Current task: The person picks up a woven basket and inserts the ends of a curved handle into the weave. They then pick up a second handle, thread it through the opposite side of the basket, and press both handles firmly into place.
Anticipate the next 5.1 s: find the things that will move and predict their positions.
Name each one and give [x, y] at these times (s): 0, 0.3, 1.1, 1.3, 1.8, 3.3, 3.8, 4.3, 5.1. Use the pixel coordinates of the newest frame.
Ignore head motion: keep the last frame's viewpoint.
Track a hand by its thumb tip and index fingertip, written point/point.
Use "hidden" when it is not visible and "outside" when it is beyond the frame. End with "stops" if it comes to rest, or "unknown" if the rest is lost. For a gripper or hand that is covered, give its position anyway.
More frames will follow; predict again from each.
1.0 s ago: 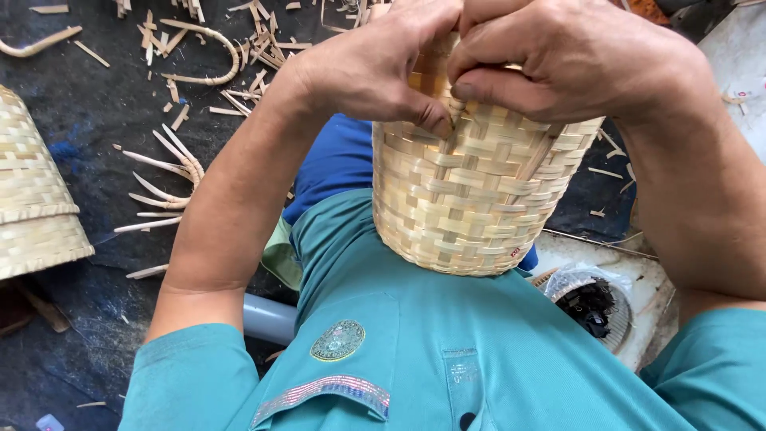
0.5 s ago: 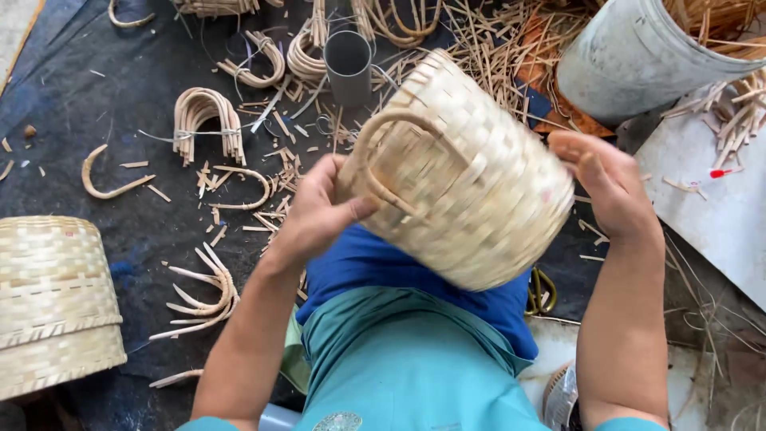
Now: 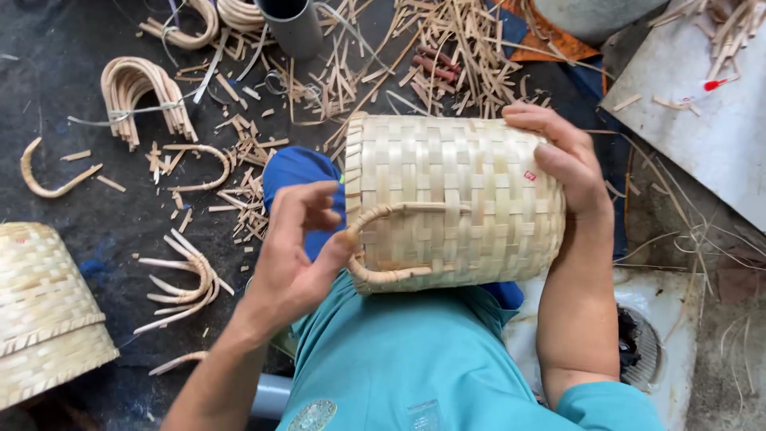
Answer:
woven bamboo basket: [455, 201] [462, 207] [457, 190] [481, 213] [462, 218] [446, 223] [450, 224] [449, 207] [441, 202]
curved rattan handle: [383, 237] [402, 235] [390, 197] [402, 238] [420, 245] [415, 251] [390, 252] [377, 221] [383, 240]
left hand: [350, 237]/[336, 185] [399, 232]/[383, 222] [401, 254]/[379, 205] [416, 303]/[384, 252] [409, 229]/[391, 225] [403, 232]/[386, 231] [387, 276]/[375, 217] [402, 279]/[376, 260] [327, 218]/[386, 198]
right hand: [536, 153]/[509, 121] [538, 148]/[507, 126] [523, 103]/[493, 101] [555, 128]/[514, 130] [502, 163]/[482, 137] [489, 168]/[473, 144] [495, 173]/[477, 147] [489, 139]/[472, 124] [505, 148]/[479, 127]

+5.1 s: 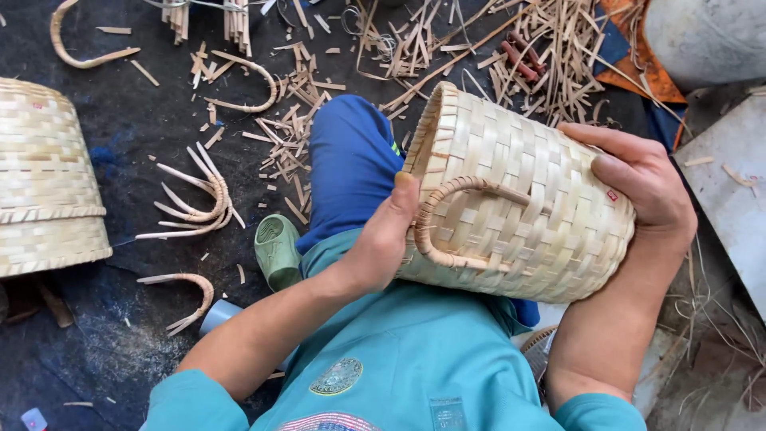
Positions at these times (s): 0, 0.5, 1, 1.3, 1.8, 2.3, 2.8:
curved rattan handle: [452, 218] [449, 217] [456, 211] [460, 205] [461, 197] [461, 188] [448, 142]
left hand: [405, 178]/[465, 175] [423, 191]/[446, 191] [438, 181]/[456, 170] [438, 172]/[459, 167] [442, 164]/[463, 157] [465, 254]/[464, 224] [403, 186]/[412, 174]
right hand: [596, 161]/[570, 132] [590, 165]/[567, 137] [586, 162]/[563, 142] [586, 156]/[564, 137] [586, 151]/[562, 135] [584, 148]/[559, 135] [650, 175]/[592, 148]

